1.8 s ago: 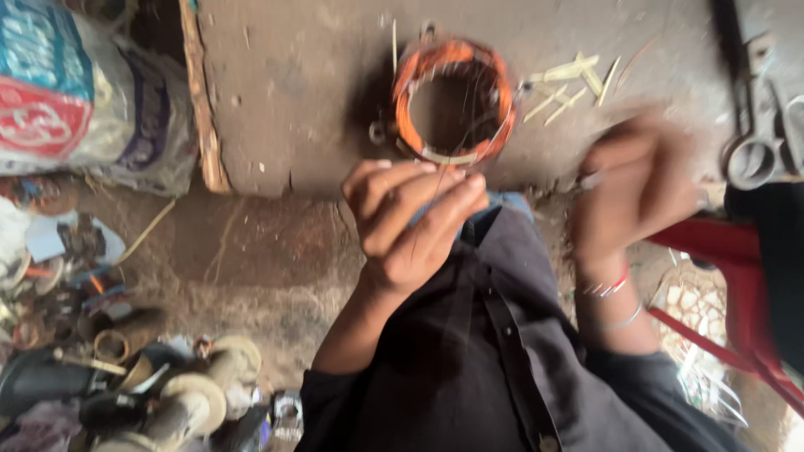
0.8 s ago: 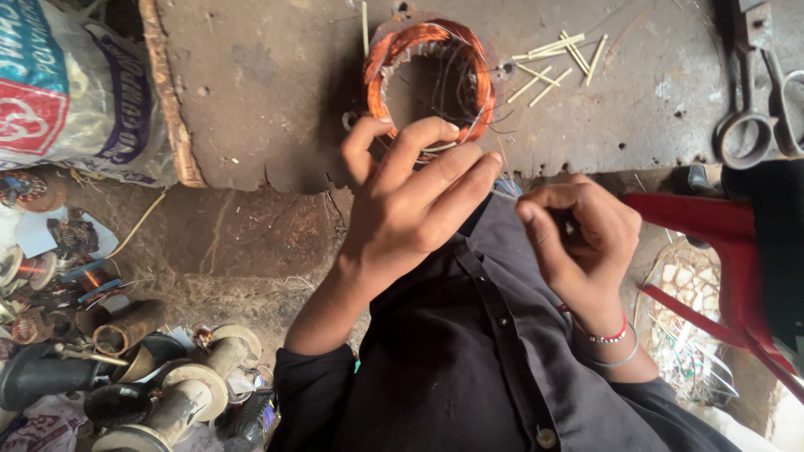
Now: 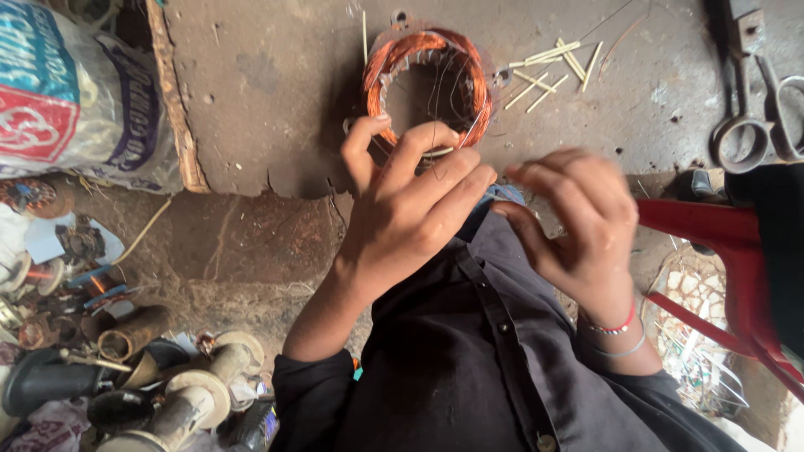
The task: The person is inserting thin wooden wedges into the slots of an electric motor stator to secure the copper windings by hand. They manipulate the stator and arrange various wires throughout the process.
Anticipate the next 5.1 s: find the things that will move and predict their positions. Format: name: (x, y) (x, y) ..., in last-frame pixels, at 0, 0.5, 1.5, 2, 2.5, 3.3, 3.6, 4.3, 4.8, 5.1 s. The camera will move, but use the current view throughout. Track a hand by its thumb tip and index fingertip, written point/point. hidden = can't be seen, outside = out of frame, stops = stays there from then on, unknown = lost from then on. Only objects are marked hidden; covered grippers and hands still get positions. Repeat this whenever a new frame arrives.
left hand: (477, 178)/(483, 166) (467, 178)/(478, 167) (467, 169)/(480, 162) (467, 174)/(479, 162) (473, 167)/(478, 160) (477, 175)/(493, 166) (477, 178)/(493, 169) (481, 177)/(494, 175) (497, 183)/(492, 164) (499, 180)/(496, 171)
right hand: (506, 200)/(528, 176) (505, 186)/(504, 181) (511, 192)/(505, 187) (510, 187)/(507, 185) (681, 183)/(689, 170) (513, 204)/(516, 202) (518, 196)/(520, 197) (517, 204)/(517, 196) (734, 197)/(743, 172) (519, 187)/(534, 173)

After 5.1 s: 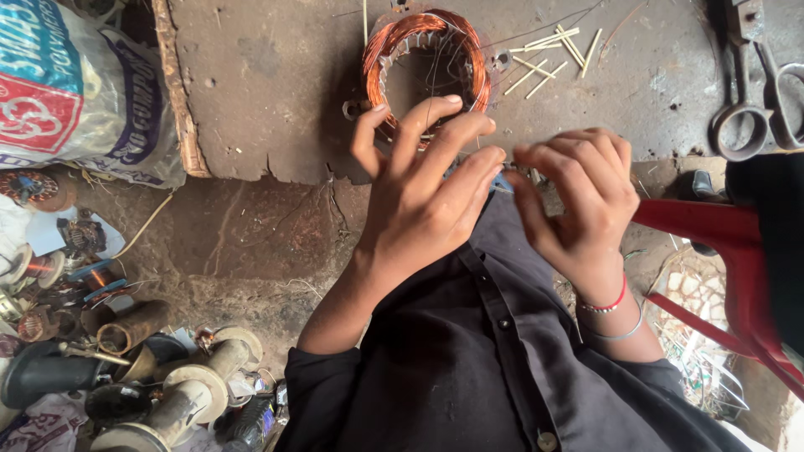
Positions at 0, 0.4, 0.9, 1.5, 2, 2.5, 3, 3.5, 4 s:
left hand: (496, 165)/(494, 155) (492, 186)/(499, 176) (486, 185)/(500, 172) (487, 189)/(503, 172) (489, 182)/(503, 167) (449, 163)/(447, 137) (454, 156)/(451, 143) (445, 153)/(443, 143) (431, 137)/(428, 114)
right hand: (516, 173)/(531, 157) (521, 188)/(521, 188) (511, 195)/(512, 190) (524, 207)/(526, 206) (510, 214)/(518, 218) (517, 173)/(536, 151) (501, 163)/(510, 162) (524, 130)/(514, 164) (468, 131)/(506, 89)

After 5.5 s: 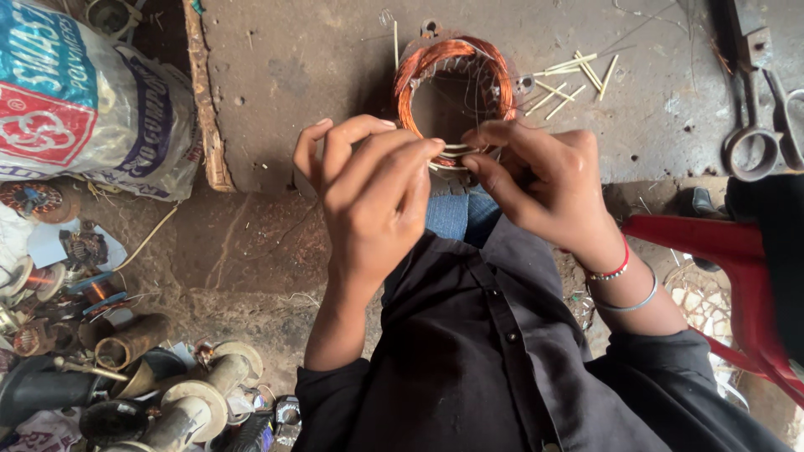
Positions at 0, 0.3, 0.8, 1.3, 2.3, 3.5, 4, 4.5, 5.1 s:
thin cream stick: (553, 89) (553, 89) (553, 89) (553, 89) (540, 100) (662, 294) (648, 271) (630, 263) (601, 253)
left hand: (424, 157)/(434, 145) (425, 153)/(437, 142) (411, 154)/(438, 141) (427, 216)/(406, 175) (501, 222)/(508, 218) (563, 280)/(583, 270) (555, 275)/(575, 269) (553, 281)/(567, 278) (545, 260)/(540, 249)
right hand: (470, 157)/(475, 139) (474, 158)/(477, 147) (476, 162)/(474, 146) (528, 135)/(546, 76) (571, 102)/(580, 103) (649, 299)/(661, 281) (632, 274)/(632, 263) (621, 274)/(613, 260) (587, 263)/(582, 249)

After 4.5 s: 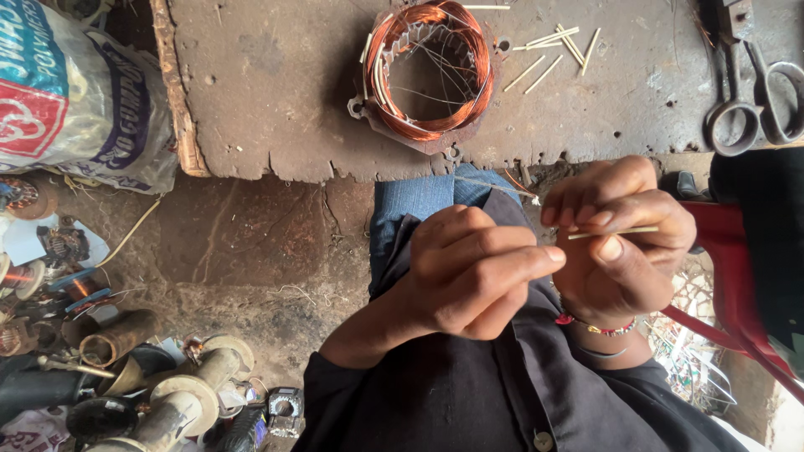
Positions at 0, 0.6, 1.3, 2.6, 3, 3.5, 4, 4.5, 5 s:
thin cream stick: (613, 232) (584, 223) (515, 252) (423, 154) (416, 146) (420, 151) (421, 153) hidden hidden
thin copper lead wire: hidden hidden hidden (441, 281) (434, 284) (434, 287) (447, 281) (469, 220) hidden
left hand: (534, 253)/(548, 247) (526, 232)/(519, 217) (480, 233)/(476, 227) (431, 169)/(420, 163) (432, 164)/(418, 160) (436, 172)/(426, 166) (443, 173)/(433, 167) (465, 163)/(455, 151) (473, 141)/(476, 126)
right hand: (604, 244)/(596, 230) (570, 235)/(565, 220) (551, 253)/(547, 250) (440, 161)/(464, 161) (459, 132)/(480, 135) (464, 119)/(475, 112) (467, 133)/(480, 126) (488, 127)/(508, 116) (489, 190)/(494, 181)

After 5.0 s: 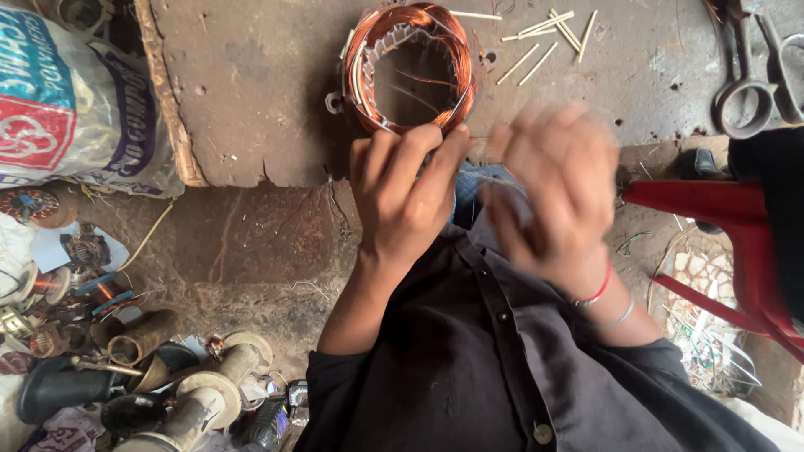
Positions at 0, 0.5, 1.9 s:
left hand: (465, 144)/(466, 129) (461, 166)/(491, 138) (453, 162)/(463, 145)
right hand: (484, 193)/(487, 184) (519, 209)/(536, 210) (494, 153)/(495, 147)

